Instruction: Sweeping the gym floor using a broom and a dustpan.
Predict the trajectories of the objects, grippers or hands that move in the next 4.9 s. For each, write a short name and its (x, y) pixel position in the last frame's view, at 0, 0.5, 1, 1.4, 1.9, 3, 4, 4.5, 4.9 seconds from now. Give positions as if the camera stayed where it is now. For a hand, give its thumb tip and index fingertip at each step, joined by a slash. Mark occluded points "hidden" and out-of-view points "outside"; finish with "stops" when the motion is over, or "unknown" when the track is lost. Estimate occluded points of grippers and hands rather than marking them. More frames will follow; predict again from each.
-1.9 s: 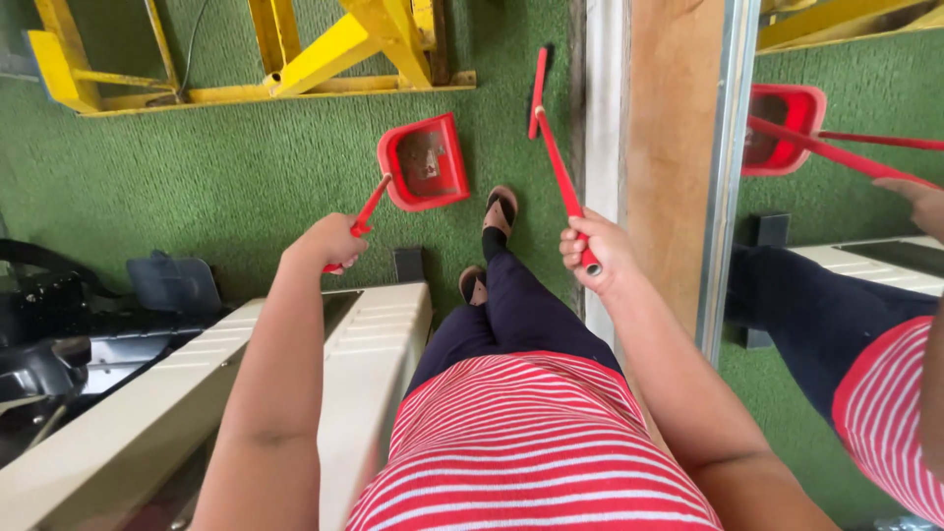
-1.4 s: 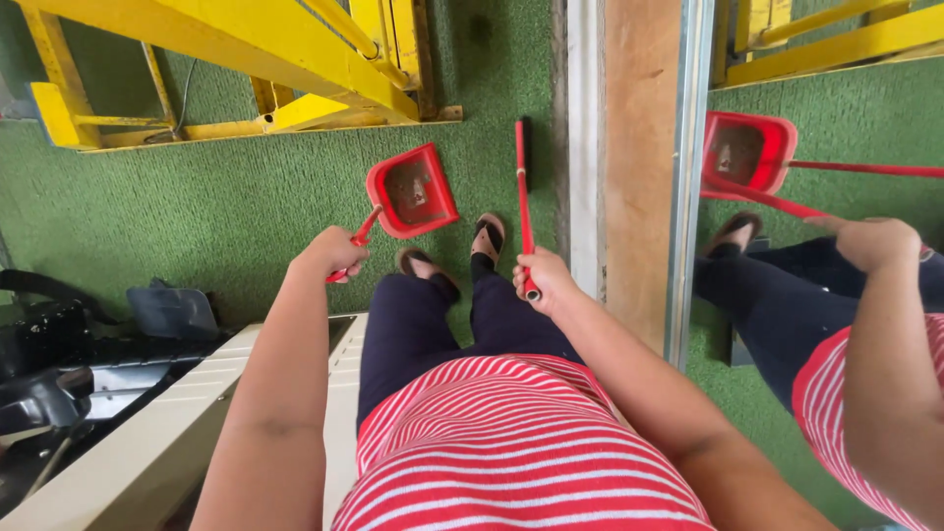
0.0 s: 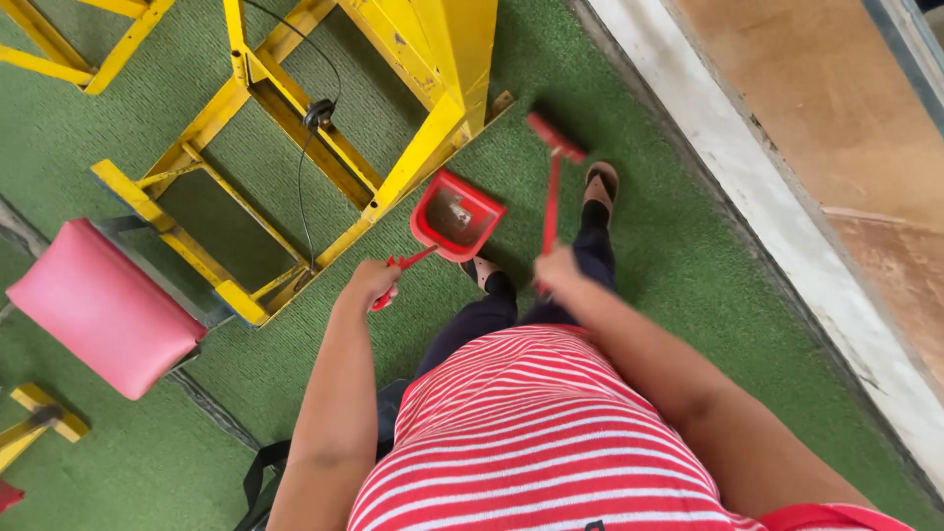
red long-handled dustpan: (456, 217) (452, 219) (457, 216) (470, 210) (474, 216) (418, 236) (430, 249) (441, 251) (448, 255)
red broom with black bristles: (552, 199) (585, 213) (515, 229) (562, 230) (661, 214) (461, 283) (464, 315) (548, 305) (517, 303)
left hand: (397, 274)/(395, 285) (418, 241)/(418, 248) (426, 247)/(423, 253) (423, 249)/(421, 259) (409, 278)/(406, 285) (376, 276)/(368, 281) (377, 281)/(370, 283) (373, 285)/(365, 288) (382, 293)/(372, 295)
right hand: (543, 258)/(545, 249) (631, 263)/(628, 243) (524, 283)/(525, 276) (616, 263)/(608, 246) (646, 258)/(660, 245) (428, 348)/(448, 327) (430, 363)/(447, 345) (535, 361)/(551, 339) (485, 356)/(500, 334)

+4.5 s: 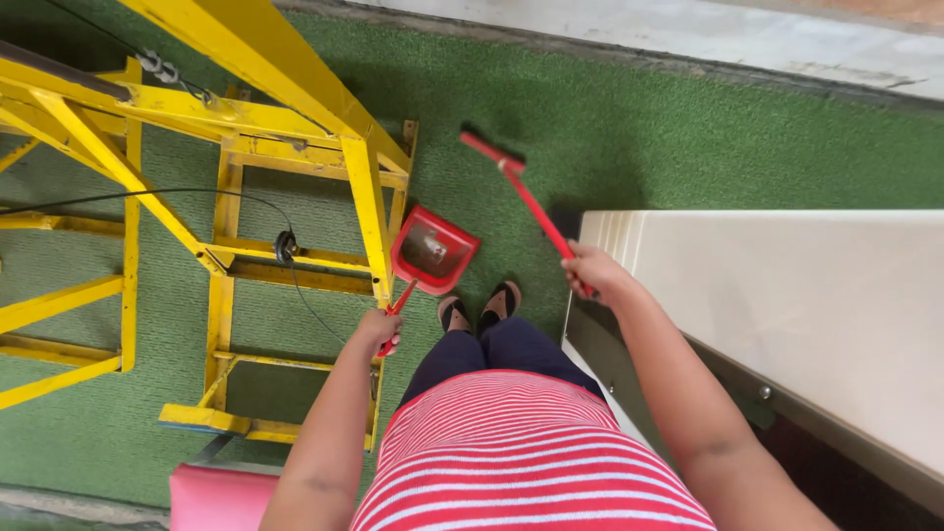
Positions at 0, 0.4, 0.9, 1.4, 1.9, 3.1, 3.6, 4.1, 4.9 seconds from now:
red long-handled dustpan: (432, 252) (439, 249) (449, 213) (501, 118) (529, 163) (520, 188) (515, 183) (515, 179) (508, 57)
red broom with black bristles: (538, 215) (519, 239) (522, 248) (536, 214) (524, 357) (536, 346) (484, 249) (524, 363) (530, 169)
left hand: (403, 318)/(399, 325) (413, 317)/(406, 325) (421, 277)/(418, 287) (437, 183)/(427, 186) (461, 157)/(450, 157) (455, 186)/(461, 184) (456, 187)/(461, 184) (454, 184)/(457, 185) (441, 91)/(436, 98)
right hand: (564, 264)/(566, 241) (529, 300)/(529, 275) (549, 285)/(543, 264) (532, 293)/(545, 273) (513, 412)/(508, 416) (527, 392)/(522, 398) (456, 269)/(463, 270) (516, 382)/(513, 386) (506, 234)/(524, 237)

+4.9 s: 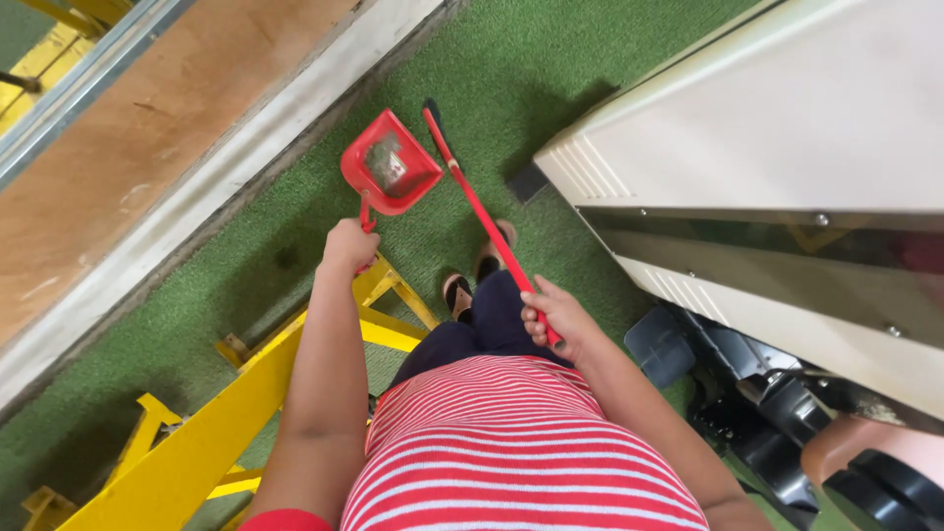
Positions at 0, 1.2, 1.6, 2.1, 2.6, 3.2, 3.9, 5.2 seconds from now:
red long-handled dustpan: (388, 165) (412, 44) (427, 49) (440, 40) outside outside outside outside
red broom with black bristles: (491, 230) (500, 91) outside (525, 69) outside outside outside outside
left hand: (373, 240)/(374, 246) (386, 100)/(384, 102) (390, 113)/(380, 125) (414, 107)/(400, 117) outside outside outside outside
right hand: (528, 298)/(536, 275) (543, 117)/(538, 118) (564, 49)/(573, 38) (562, 96)/(555, 99) outside outside outside outside

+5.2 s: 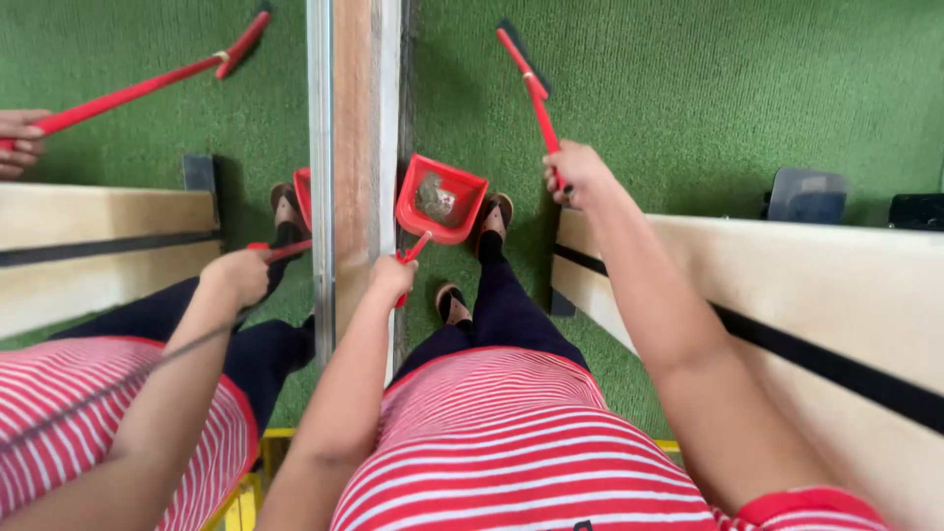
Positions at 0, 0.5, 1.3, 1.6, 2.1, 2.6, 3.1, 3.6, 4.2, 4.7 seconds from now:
red long-handled dustpan: (440, 202) (432, 164) (443, 129) (446, 127) (450, 119) (478, 62) (480, 61) outside outside outside
red broom with black bristles: (546, 125) (512, 89) outside (562, 17) (532, 111) (683, 4) (540, 115) outside outside outside
left hand: (415, 263)/(408, 276) (428, 231)/(417, 245) (428, 207)/(419, 218) (437, 192)/(426, 207) (436, 185)/(426, 195) (460, 132)/(450, 126) (460, 129)/(451, 129) (469, 49)/(454, 55) outside outside
right hand: (547, 159)/(545, 157) (511, 148)/(514, 134) (611, 23)/(606, 18) (558, 61)/(558, 55) (581, 121)/(565, 117) (687, 47)/(690, 44) (557, 148)/(558, 137) (588, 49)/(585, 56) outside (619, 4)/(618, 7)

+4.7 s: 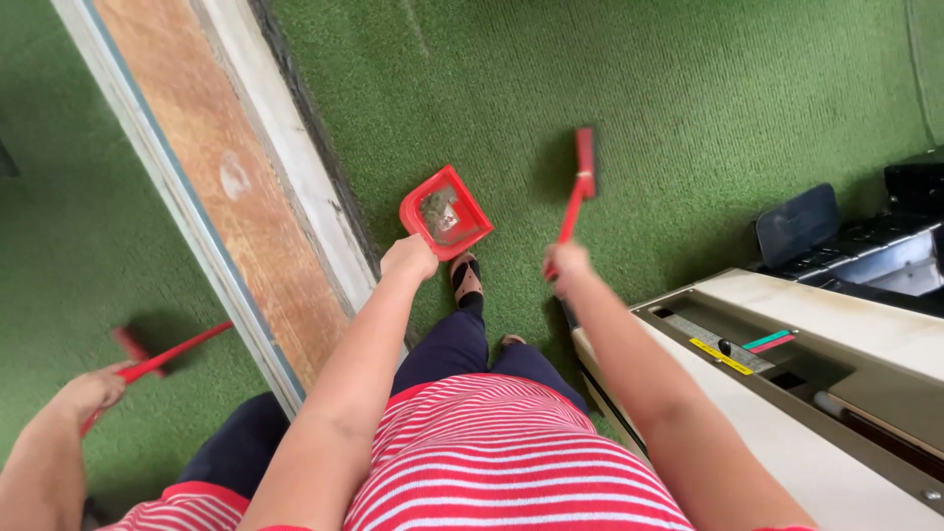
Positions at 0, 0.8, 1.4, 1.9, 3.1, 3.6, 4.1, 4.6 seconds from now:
red long-handled dustpan: (444, 215) (440, 208) (441, 208) (466, 203) (622, 70) (626, 71) (624, 73) (637, 71)
red broom with black bristles: (571, 214) (619, 190) (505, 254) (574, 227) (656, 143) (827, 94) (701, 126) (718, 144)
left hand: (427, 260)/(424, 254) (410, 256)/(412, 251) (413, 251)/(411, 251) (437, 239)/(424, 238) (570, 104)/(565, 94) (561, 102)/(561, 87) (560, 103)/(559, 87) (575, 93)/(570, 72)
right hand: (550, 251)/(550, 252) (641, 240)/(643, 228) (514, 293)/(517, 282) (619, 262)/(621, 264) (667, 187)/(656, 182) (834, 138)/(827, 139) (683, 164)/(683, 160) (755, 202)/(733, 194)

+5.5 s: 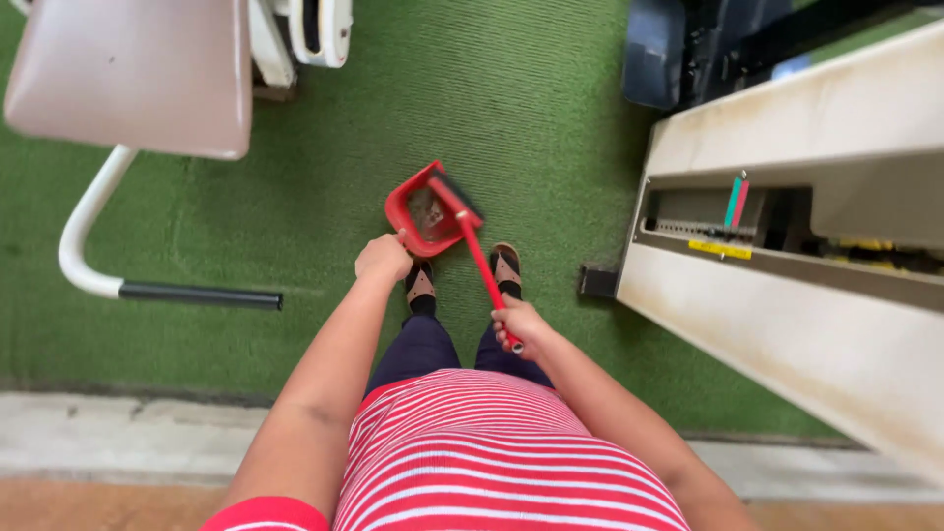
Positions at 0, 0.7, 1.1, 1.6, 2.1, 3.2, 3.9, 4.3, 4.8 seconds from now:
red long-handled dustpan: (428, 212) (436, 224) (437, 222) (444, 225) (436, 226) (377, 190) (373, 182) (355, 169) (347, 161)
red broom with black bristles: (482, 267) (598, 259) (469, 289) (497, 323) (522, 326) (541, 146) (440, 189) (526, 3) (450, 93)
left hand: (400, 245)/(395, 247) (381, 266)/(384, 238) (380, 248)/(388, 237) (369, 250)/(380, 226) (379, 247)/(380, 240) (337, 256)/(330, 234) (338, 261)/(327, 243) (343, 268)/(323, 257) (353, 243)/(333, 235)
right hand: (496, 314)/(499, 286) (587, 298)/(593, 297) (452, 321)/(460, 319) (514, 382)/(513, 366) (501, 335)/(501, 343) (542, 188)/(548, 181) (488, 210)/(481, 202) (555, 20)/(562, 23) (462, 147)/(462, 145)

